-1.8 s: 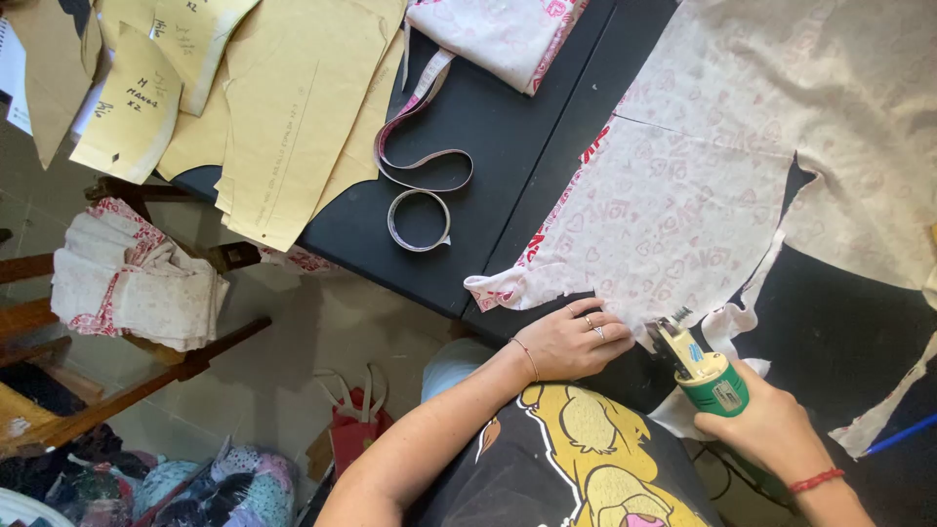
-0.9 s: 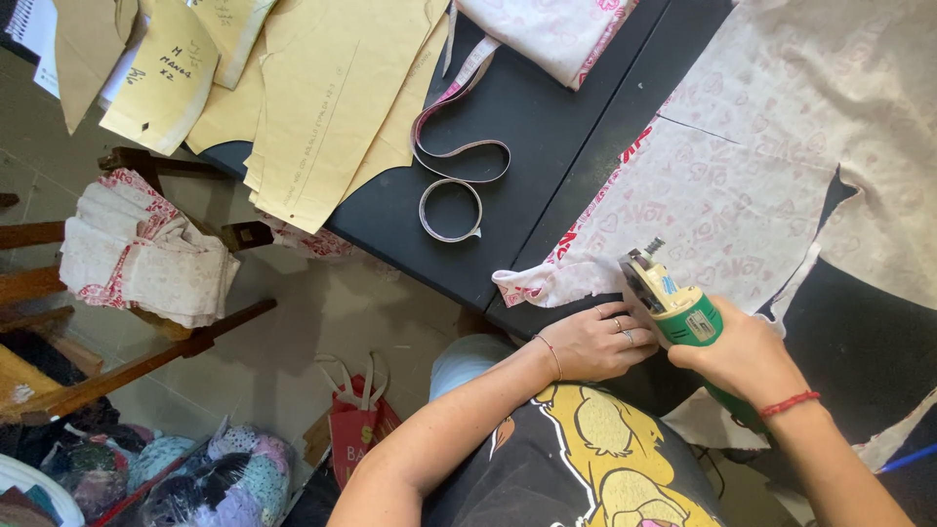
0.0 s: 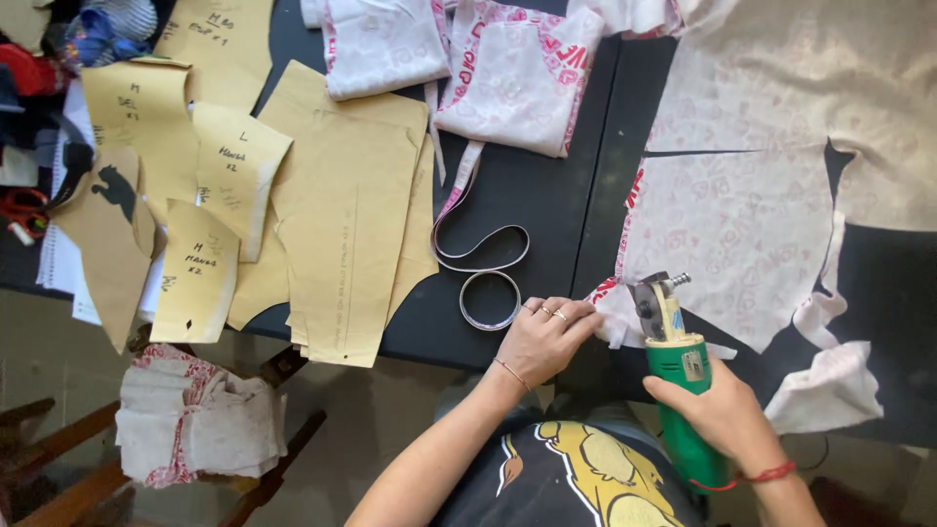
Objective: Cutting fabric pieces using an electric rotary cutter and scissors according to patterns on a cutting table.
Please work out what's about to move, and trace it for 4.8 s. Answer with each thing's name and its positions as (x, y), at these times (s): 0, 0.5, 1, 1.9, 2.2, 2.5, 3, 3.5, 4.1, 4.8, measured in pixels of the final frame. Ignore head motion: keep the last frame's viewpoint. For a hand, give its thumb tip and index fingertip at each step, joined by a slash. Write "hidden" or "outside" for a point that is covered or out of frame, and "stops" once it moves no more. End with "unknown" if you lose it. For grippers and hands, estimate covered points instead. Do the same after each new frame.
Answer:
green electric rotary cutter: (678, 369) (646, 351) (654, 295) (697, 313) (707, 317) (924, 411) outside outside outside outside
narrow red-edged fabric scrap: (612, 305) (604, 307) (601, 314) (390, 388) (317, 350) hidden hidden hidden hidden hidden
small rectangular fabric offcut: (827, 389) (827, 389) (827, 389) (827, 389) (827, 389) (827, 389) (898, 402) (925, 385) (891, 332) (677, 340)
left hand: (590, 322)/(601, 318) (578, 332)/(592, 334) (570, 343)/(574, 346) (338, 407)/(344, 399) (359, 359)/(340, 341) (537, 391)/(540, 398) (895, 398)/(889, 362) (925, 382)/(902, 368) (838, 335)/(794, 315) (621, 356)/(591, 327)
right hand: (650, 382)/(674, 368) (612, 345)/(633, 343) (610, 283)/(639, 292) unknown

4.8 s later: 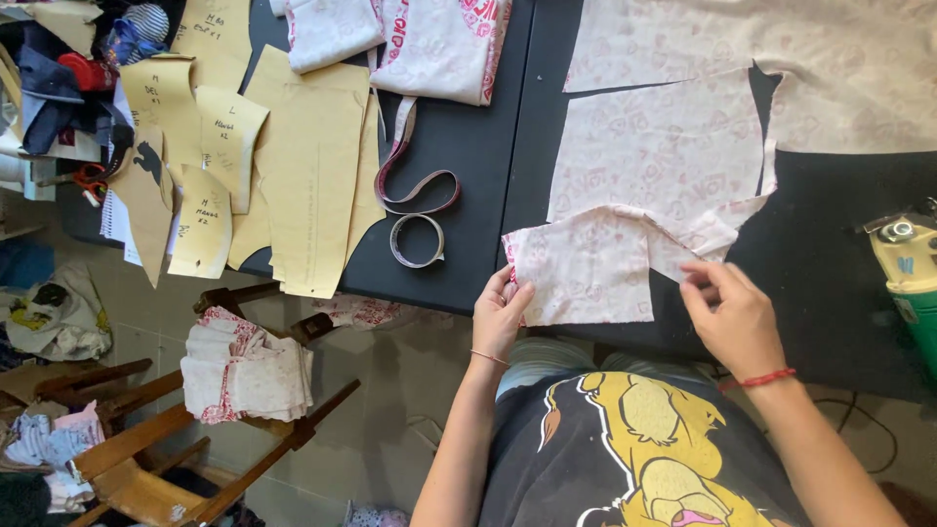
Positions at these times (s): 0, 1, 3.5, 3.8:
tapered cut fabric panel: (659, 146) (659, 146) (709, 175) (685, 167)
small rectangular fabric offcut: (583, 269) (650, 287) (808, 229) (808, 229)
left hand: (531, 286)/(515, 265) (622, 285)/(627, 266) (668, 191)/(659, 181) (487, 137)/(492, 117)
right hand: (688, 289)/(681, 275) (806, 285)/(840, 238) (835, 204)/(856, 174) (645, 195)/(667, 150)

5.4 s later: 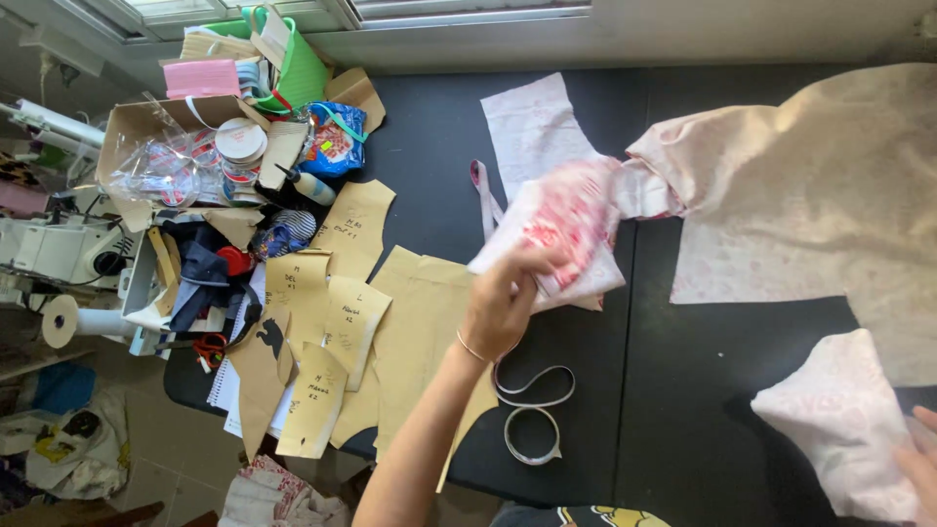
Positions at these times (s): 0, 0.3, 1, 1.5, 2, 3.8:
tapered cut fabric panel: (842, 417) (899, 506) (858, 341) hidden hidden hidden
folded LOVE-print fabric piece: (556, 234) (654, 353) (659, 371) (650, 350) (637, 353) (637, 353)
left hand: (528, 270)/(550, 274) (629, 360)/(615, 346) (747, 488)/(766, 473) (635, 352)/(640, 325) outside/(906, 476) (838, 484)/(864, 457)
right hand: (896, 453)/(915, 411) outside (852, 421)/(830, 384) (923, 506)/(904, 479) outside unknown

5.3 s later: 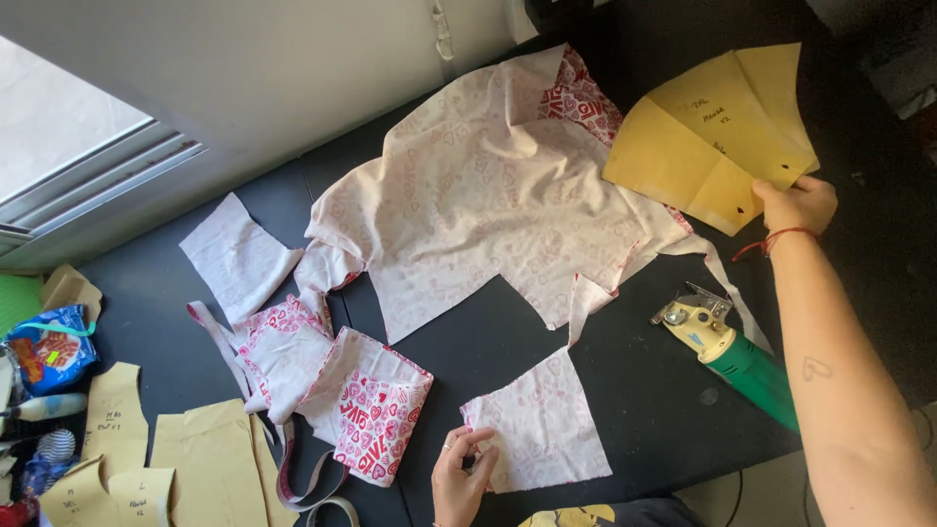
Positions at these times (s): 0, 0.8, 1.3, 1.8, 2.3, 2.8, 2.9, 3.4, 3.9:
folded LOVE-print fabric piece: (369, 405) (369, 405) (369, 405) (369, 405) (369, 405) (369, 405) (369, 405) (338, 403) (366, 425)
large yellow paper sleeve patterns: (713, 135) (668, 130) outside outside outside hidden hidden hidden hidden
left hand: (494, 450)/(493, 437) (494, 451)/(494, 438) (491, 471)/(478, 440) outside outside outside outside outside (269, 441)/(266, 423)
right hand: (757, 179)/(776, 182) (739, 171)/(751, 166) outside outside outside outside outside (350, 445)/(334, 437) (353, 491)/(332, 470)

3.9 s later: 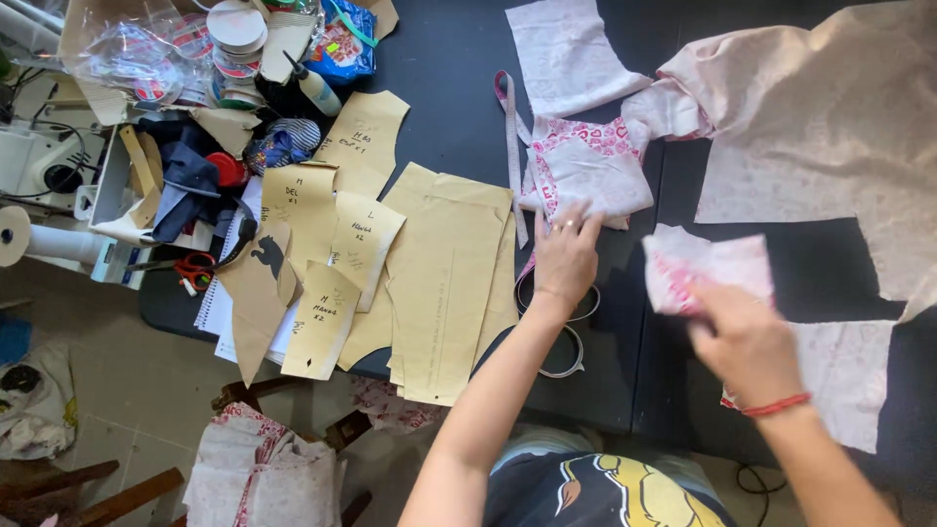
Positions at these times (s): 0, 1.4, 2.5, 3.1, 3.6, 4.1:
large pale printed fabric sheet: (827, 132) (827, 132) (847, 133) outside outside (935, 182)
folded LOVE-print fabric piece: (706, 274) (693, 311) (672, 309) stops
left hand: (585, 238)/(603, 217) (491, 295)/(451, 268) (808, 129)/(772, 136) outside outside (862, 326)/(878, 311)
right hand: (703, 323)/(690, 292) (656, 361)/(657, 333) outside unknown

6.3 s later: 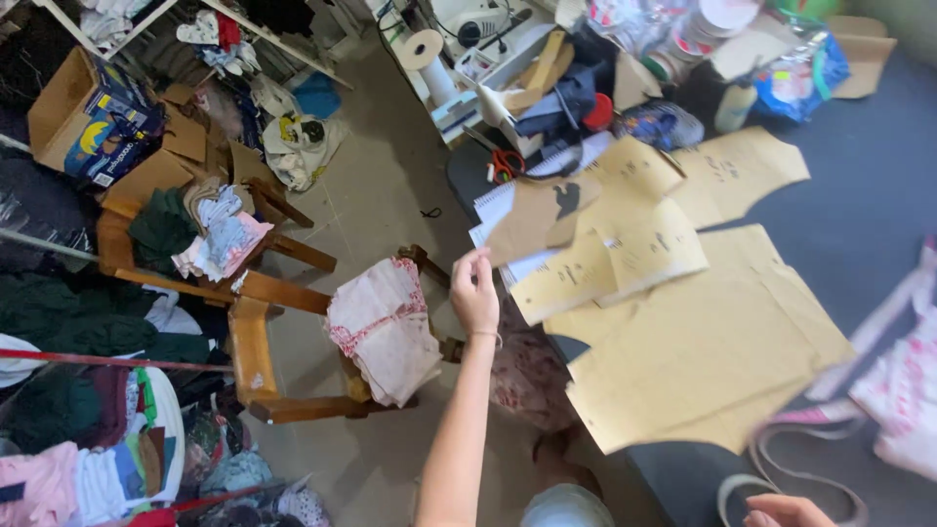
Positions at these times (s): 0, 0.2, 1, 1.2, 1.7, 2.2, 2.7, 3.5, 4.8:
red-handled scissors: (504, 164) (504, 164) (479, 158) (518, 246) outside outside outside outside outside
left hand: (484, 254)/(489, 248) (460, 161)/(456, 160) (438, 139)/(448, 141) (498, 222)/(497, 224) outside outside outside outside outside

